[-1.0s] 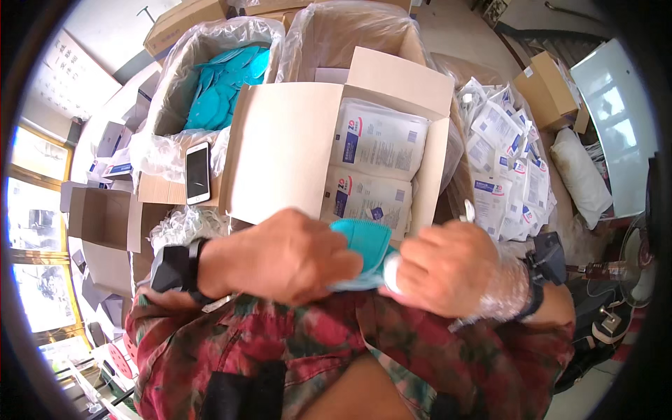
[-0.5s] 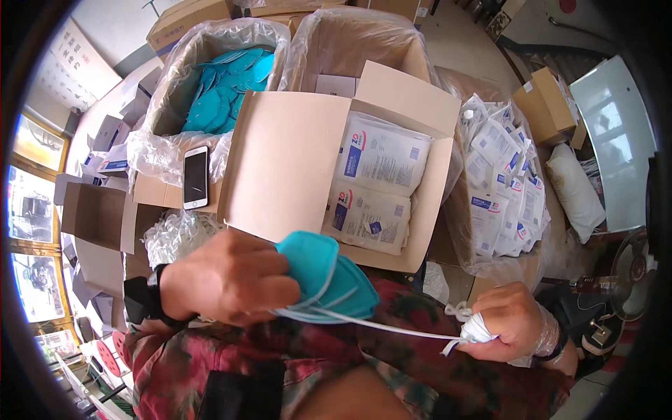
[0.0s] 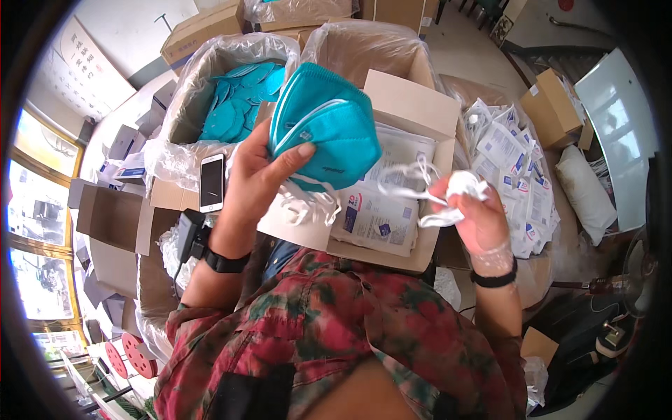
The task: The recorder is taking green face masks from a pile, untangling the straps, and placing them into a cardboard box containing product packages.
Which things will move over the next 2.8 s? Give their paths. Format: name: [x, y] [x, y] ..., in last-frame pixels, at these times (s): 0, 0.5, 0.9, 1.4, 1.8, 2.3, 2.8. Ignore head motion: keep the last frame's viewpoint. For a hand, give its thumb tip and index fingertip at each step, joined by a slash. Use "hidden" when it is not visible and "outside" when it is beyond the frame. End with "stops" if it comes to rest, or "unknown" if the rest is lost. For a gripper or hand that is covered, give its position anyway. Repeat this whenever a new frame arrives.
stack of teal face masks: [326, 128] [388, 150] [401, 168] [369, 164] [361, 246] [338, 303] [322, 167]
bundle of white mask straps: [462, 191] [448, 135] [414, 190] [370, 252] [420, 249] [442, 370] [463, 195]
left hand: [307, 146]/[305, 124] [369, 195]/[377, 165] [365, 176]/[405, 168] [330, 171]/[358, 155] [345, 258]/[366, 226] [289, 318]/[293, 305] [284, 189]/[287, 179]
right hand: [456, 200]/[444, 189] [432, 155]/[418, 118] [429, 141]/[400, 123] [385, 237]/[366, 227] [403, 284]/[395, 252] [436, 403]/[419, 372] [449, 207]/[442, 189]

